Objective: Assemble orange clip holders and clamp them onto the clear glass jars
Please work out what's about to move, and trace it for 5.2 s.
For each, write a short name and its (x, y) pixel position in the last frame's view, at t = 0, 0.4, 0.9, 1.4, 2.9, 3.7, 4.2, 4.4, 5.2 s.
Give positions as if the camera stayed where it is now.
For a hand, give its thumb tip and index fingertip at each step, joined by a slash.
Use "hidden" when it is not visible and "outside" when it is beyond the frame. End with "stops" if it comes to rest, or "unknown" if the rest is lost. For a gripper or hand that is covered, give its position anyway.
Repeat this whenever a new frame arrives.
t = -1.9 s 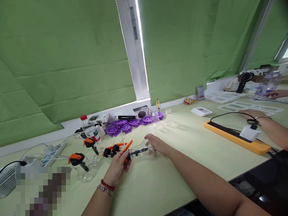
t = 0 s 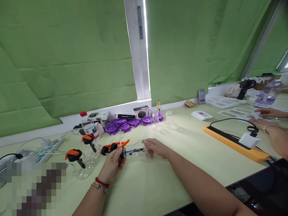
clear flask-shaped jar: (140, 149) (139, 151) (140, 149) (137, 149) (141, 132) stops
orange and black sprayer head: (123, 152) (120, 152) (121, 152) (120, 152) (141, 121) stops
clear flask-shaped jar: (169, 121) (169, 121) (169, 121) (169, 121) (169, 121) (173, 116) (150, 128) (143, 138) (137, 149)
orange and black sprayer head: (113, 147) (113, 147) (113, 147) (113, 147) (121, 150) (124, 153) (113, 149) (117, 152) (122, 152)
left hand: (123, 148)/(124, 154) (124, 149)/(124, 152) (124, 149)/(124, 153) (123, 148)/(124, 151) (121, 155)/(125, 149) (124, 158)/(127, 148) (119, 151)/(116, 143) (123, 153)/(121, 144) (129, 157)/(127, 144)
right hand: (143, 143)/(139, 144) (143, 141)/(139, 146) (144, 140)/(140, 143) (142, 150)/(138, 138) (148, 133)/(150, 126) (168, 121)/(178, 115) (159, 138)/(149, 126) (157, 141)/(147, 130) (149, 153)/(140, 140)

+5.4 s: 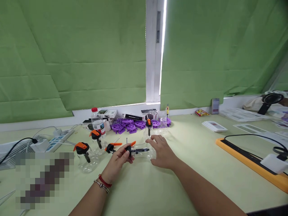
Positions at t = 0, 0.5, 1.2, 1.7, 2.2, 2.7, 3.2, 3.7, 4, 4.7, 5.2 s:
right hand: (155, 159)/(146, 143) (150, 159)/(148, 143) (154, 139)/(148, 146) (154, 139)/(150, 154) (154, 140)/(151, 156) (153, 141)/(150, 156) (152, 143)/(149, 153) (152, 140)/(148, 153) (150, 154)/(148, 137) (150, 152)/(147, 138) (149, 156)/(146, 138)

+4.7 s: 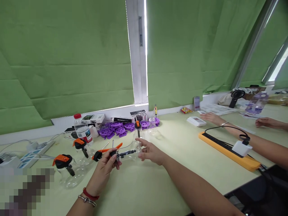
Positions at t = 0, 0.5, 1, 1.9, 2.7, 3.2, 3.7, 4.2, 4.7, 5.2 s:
clear flask-shaped jar: (134, 151) (133, 152) (134, 152) (131, 162) (126, 143) stops
orange and black sprayer head: (113, 155) (113, 155) (114, 155) (120, 149) (124, 131) stops
clear flask-shaped jar: (152, 126) (152, 126) (152, 126) (152, 126) (152, 126) (152, 125) (161, 117) (143, 146) (136, 157) (134, 160)
orange and black sprayer head: (98, 156) (98, 156) (98, 156) (98, 156) (103, 163) (106, 164) (104, 159) (108, 157) (115, 161) (115, 162)
left hand: (116, 154)/(117, 149) (116, 153)/(117, 149) (117, 154)/(119, 150) (114, 156)/(108, 142) (108, 161)/(106, 158) (113, 165)/(110, 155) (115, 162)/(111, 153) (118, 160)/(114, 150) (124, 167)/(122, 154) (122, 166)/(122, 155)
right hand: (138, 155)/(136, 141) (138, 159)/(135, 141) (139, 153)/(136, 140) (131, 174)/(130, 150) (135, 145)/(135, 138) (148, 132)/(156, 125) (156, 125)/(165, 118) (152, 151)/(141, 138) (143, 165)/(133, 148) (139, 170)/(137, 150)

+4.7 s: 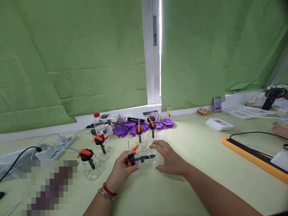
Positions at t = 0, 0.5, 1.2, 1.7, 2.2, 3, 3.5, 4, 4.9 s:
clear flask-shaped jar: (152, 158) (151, 161) (150, 155) (150, 157) (150, 153) (151, 155) (149, 153) (150, 153) (147, 165)
left hand: (140, 166)/(138, 153) (139, 165)/(138, 154) (135, 156)/(136, 152) (135, 157)/(136, 152) (134, 157)/(136, 151) (134, 156)/(136, 150) (133, 157)/(135, 149) (133, 156)/(134, 148) (124, 153)/(127, 148)
right hand: (159, 166)/(149, 149) (155, 171)/(152, 150) (158, 155)/(153, 144) (157, 157)/(151, 145) (158, 157)/(152, 143) (158, 151)/(151, 148) (157, 156)/(151, 146) (157, 157)/(151, 144) (149, 183)/(142, 168)

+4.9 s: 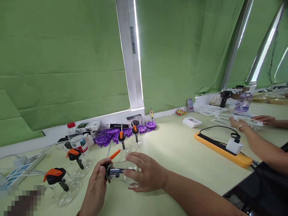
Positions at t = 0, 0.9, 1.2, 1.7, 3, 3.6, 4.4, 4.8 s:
clear flask-shaped jar: (127, 173) (127, 170) (143, 147) (152, 138) (148, 139) stops
orange and black sprayer head: (108, 171) (105, 173) (134, 144) (152, 126) (147, 128) stops
assembled clear jar with orange sprayer: (63, 185) (63, 185) (63, 185) (63, 185) hidden (96, 162) (109, 153) (110, 153)
assembled clear jar with orange sprayer: (79, 163) (79, 163) (79, 163) (79, 163) (79, 163) (96, 149) (107, 142) (106, 143)
left hand: (103, 165)/(108, 158) (110, 165)/(108, 171) (118, 171)/(112, 158) (113, 165)/(107, 157) unknown
right hand: (130, 192)/(122, 178) (130, 186)/(125, 160) (140, 155)/(141, 139) (151, 140)/(154, 132) (149, 142)/(154, 132) (150, 142)/(152, 133) stops

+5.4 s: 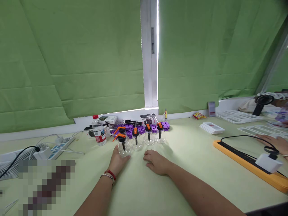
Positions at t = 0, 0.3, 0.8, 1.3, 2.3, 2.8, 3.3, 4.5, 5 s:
assembled clear jar with orange sprayer: (124, 145) (123, 147) (136, 173) (132, 172) (121, 174) (117, 170) (121, 172) hidden (117, 165)
left hand: (130, 155)/(120, 145) (128, 153)/(122, 147) (132, 187)/(143, 168) (135, 157)/(139, 148) (125, 153)/(125, 155) (123, 153)/(124, 156) (124, 153)/(125, 157) unknown
right hand: (147, 164)/(144, 161) (148, 166)/(143, 161) (153, 143)/(146, 144) (152, 142)/(155, 148) (139, 149)/(142, 153) (139, 151)/(141, 149) (139, 149)/(142, 152) (138, 155)/(136, 155) (139, 151)/(137, 153)

